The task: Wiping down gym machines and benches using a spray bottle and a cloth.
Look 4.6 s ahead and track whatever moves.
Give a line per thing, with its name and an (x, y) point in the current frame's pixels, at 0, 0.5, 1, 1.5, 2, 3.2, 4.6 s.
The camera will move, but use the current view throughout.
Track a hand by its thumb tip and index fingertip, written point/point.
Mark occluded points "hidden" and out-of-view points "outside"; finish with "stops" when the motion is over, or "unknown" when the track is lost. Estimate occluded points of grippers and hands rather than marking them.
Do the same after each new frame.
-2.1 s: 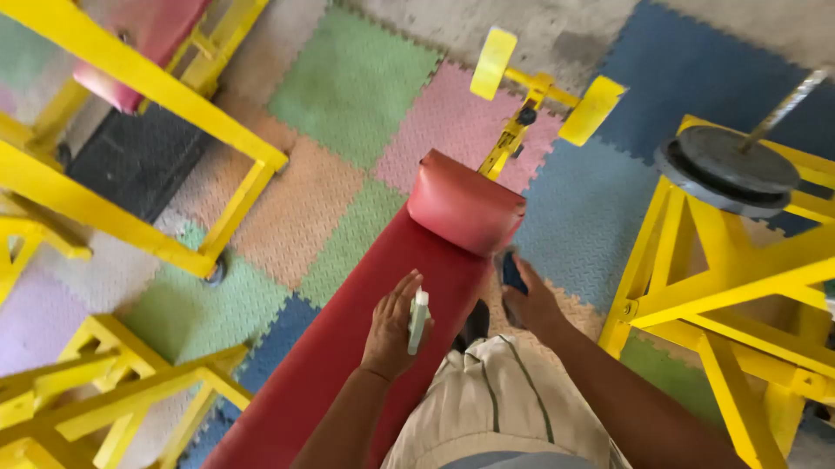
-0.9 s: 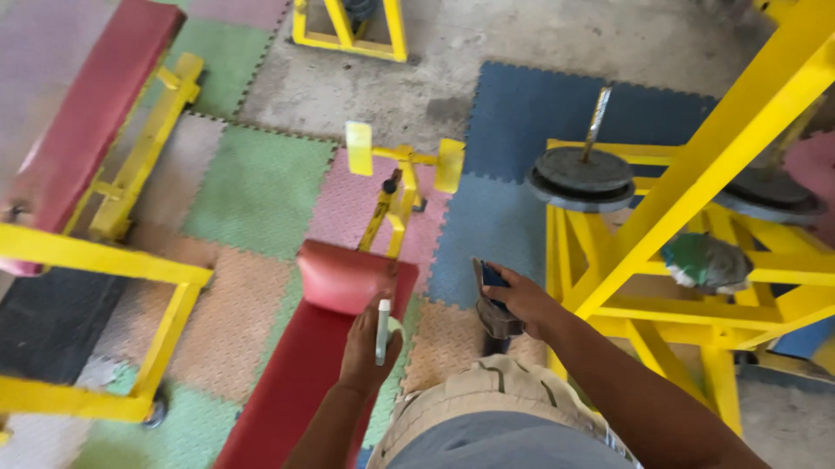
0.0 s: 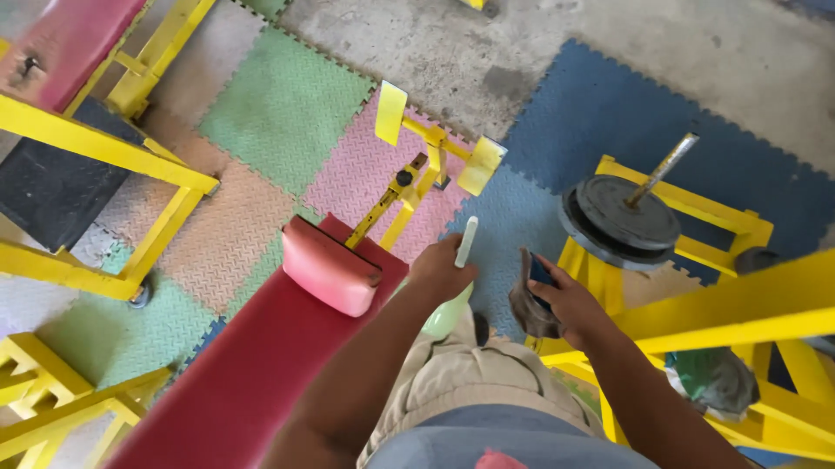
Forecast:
pale green spray bottle: (450, 294) (458, 251) (468, 217) (459, 199) (455, 202) (450, 192) (452, 192)
blue and grey cleaning cloth: (532, 294) (536, 257) (503, 213) (491, 156) (474, 172) (473, 164) (448, 150)
left hand: (472, 269)/(465, 239) (472, 248)/(471, 223) (480, 222)/(466, 203) (473, 199)/(456, 179) (468, 199)/(447, 183) (461, 189)/(444, 171) (464, 190)/(445, 173)
right hand: (532, 282)/(530, 258) (527, 260)/(535, 233) (520, 226)/(497, 215) (496, 179)/(475, 175) (476, 192)/(457, 188) (477, 183)/(454, 180) (430, 168)/(446, 133)

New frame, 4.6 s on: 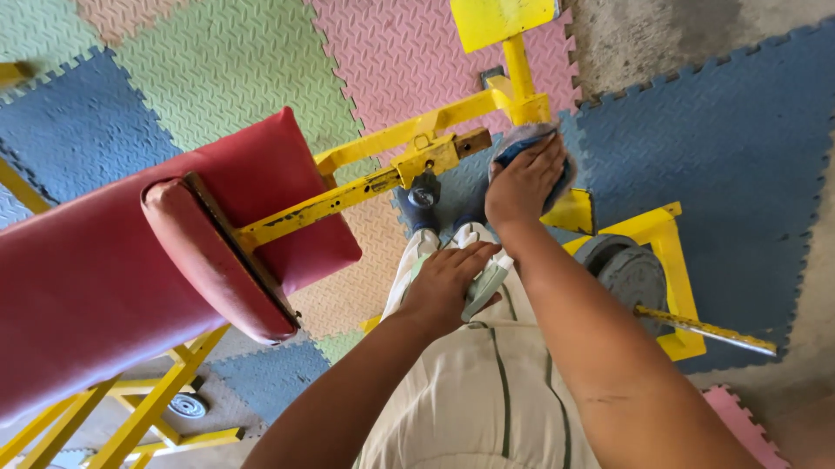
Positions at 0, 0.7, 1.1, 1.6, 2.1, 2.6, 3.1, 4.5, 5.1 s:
pale green spray bottle: (483, 287) (477, 289) (472, 292) (482, 291) (473, 293) (459, 305) (412, 271) (358, 114) (314, 123)
blue and grey cleaning cloth: (535, 162) (549, 158) (542, 140) (538, 184) (548, 151) (543, 151) (607, 152) (481, 23) (440, 6)
left hand: (498, 298)/(496, 248) (494, 297)/(493, 249) (486, 301)/(486, 252) (496, 295)/(497, 245) (486, 297)/(489, 245) (475, 313)/(479, 260) (449, 273)/(418, 207) (396, 114)/(343, 55) (343, 118)/(301, 78)
right hand: (493, 162)/(555, 135) (523, 162)/(524, 141) (521, 157)/(551, 144) (495, 188)/(536, 155) (519, 161)/(564, 136) (533, 173)/(546, 148) (591, 141)/(620, 122) (485, 54)/outside (433, 48)/(408, 20)

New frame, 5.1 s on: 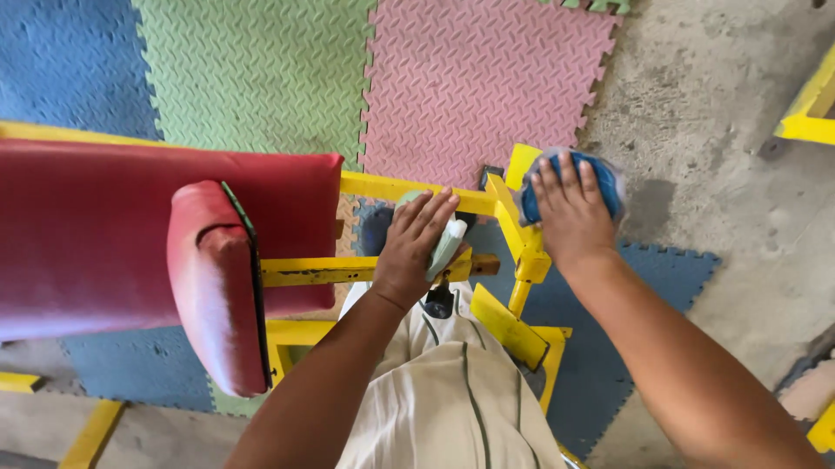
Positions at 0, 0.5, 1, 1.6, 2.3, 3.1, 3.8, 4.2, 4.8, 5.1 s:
pale green spray bottle: (437, 237) (441, 227) (444, 227) (448, 229) (448, 228) (383, 276) (297, 442) outside outside outside
blue and grey cleaning cloth: (574, 188) (534, 158) (591, 178) (548, 162) (558, 161) (487, 264) (474, 285) (409, 273) (402, 276) (388, 291)
left hand: (462, 247)/(453, 199) (447, 239)/(463, 192) (452, 243)/(461, 193) (450, 236)/(462, 192) (450, 239)/(463, 196) (409, 276)/(373, 223) (324, 443)/(293, 400) outside/(280, 433) outside/(260, 462) outside
right hand: (547, 210)/(540, 173) (509, 196)/(499, 156) (553, 223)/(549, 179) (523, 189)/(516, 169) (527, 188)/(520, 169) (482, 276)/(487, 246) (456, 282)/(462, 260) (375, 275)/(385, 250) (384, 302)/(380, 268) (368, 317)/(353, 283)

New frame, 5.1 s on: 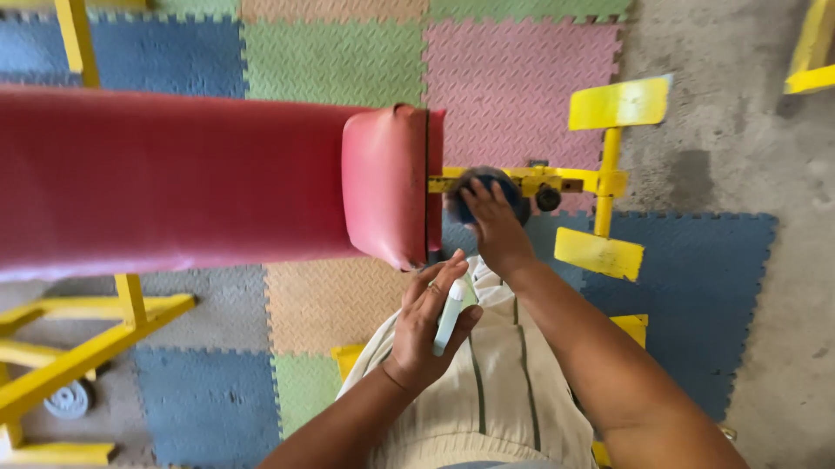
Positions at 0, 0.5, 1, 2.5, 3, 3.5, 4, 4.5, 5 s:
pale green spray bottle: (455, 309) (508, 360) (602, 456) outside outside outside outside outside outside
blue and grey cleaning cloth: (488, 197) (571, 276) (675, 343) outside outside outside outside outside outside
left hand: (476, 311)/(463, 264) (535, 365)/(539, 305) (619, 445)/(669, 399) outside outside outside outside outside outside
right hand: (474, 225)/(463, 194) (578, 269)/(578, 246) (755, 318)/(698, 290) outside outside outside outside outside outside

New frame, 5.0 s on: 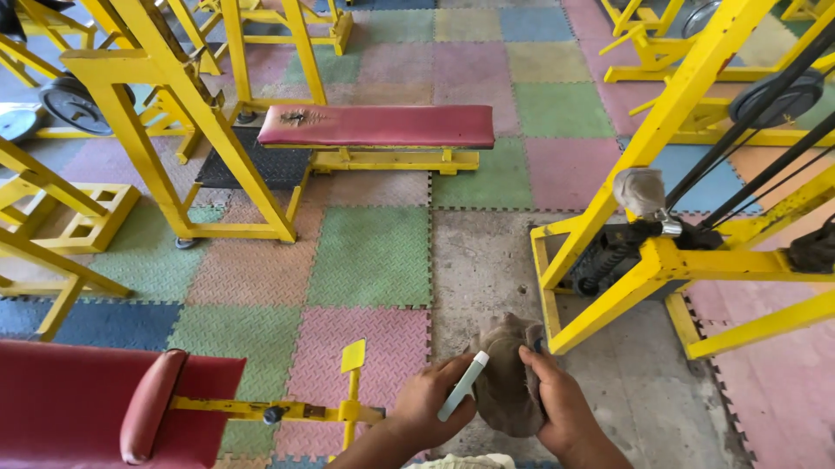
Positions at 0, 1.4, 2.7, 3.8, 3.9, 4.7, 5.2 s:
pale green spray bottle: (462, 387) (540, 266) (682, 173) (680, 155) (688, 147) (761, 99) (764, 93)
blue and grey cleaning cloth: (509, 375) (591, 296) (722, 179) (739, 146) (750, 137) (789, 122) (774, 127)
left hand: (469, 402)/(474, 356) (547, 277)/(566, 239) (691, 174)/(698, 139) (693, 151)/(687, 123) (705, 142)/(693, 110) (787, 76)/(770, 62) (794, 67)/(770, 57)
right hand: (525, 349)/(511, 341) (624, 273)/(608, 264) (772, 163)/(731, 158) (798, 121)/(753, 125) (810, 114)/(759, 117) outside/(786, 108) (815, 112)/(770, 115)

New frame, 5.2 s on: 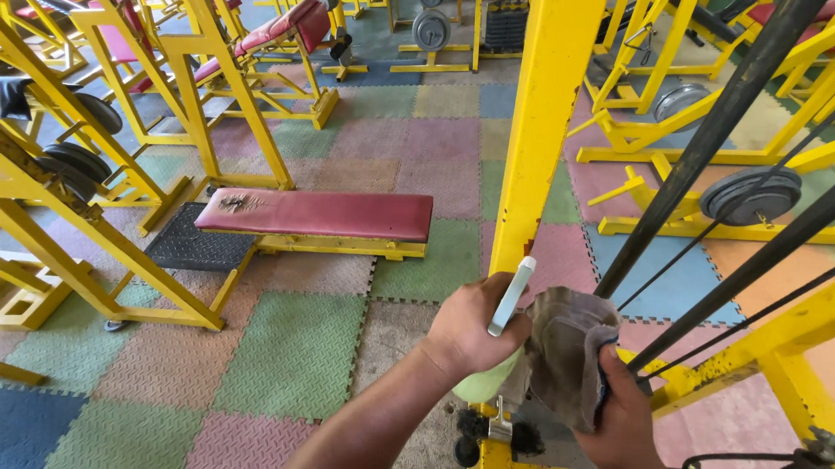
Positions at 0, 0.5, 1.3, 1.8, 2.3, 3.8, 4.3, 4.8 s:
pale green spray bottle: (494, 339) (492, 341) (471, 337) (472, 344) (475, 344) (472, 353) stops
blue and grey cleaning cloth: (570, 354) (593, 239) (489, 234) (500, 238) (513, 160) (505, 265) (517, 159) (484, 260)
left hand: (523, 317)/(518, 288) (518, 326)/(518, 280) (490, 315)/(489, 266) (491, 320)/(495, 276) (491, 322)/(492, 277) (495, 330)/(493, 293) (487, 329)/(486, 280) (486, 328)/(482, 283)
right hand: (612, 351)/(573, 335) (603, 246)/(591, 225) (481, 264)/(469, 239) (499, 263)/(481, 241) (491, 199)/(499, 166) (500, 288)/(509, 257) (516, 191)/(512, 156) (486, 290)/(471, 263)

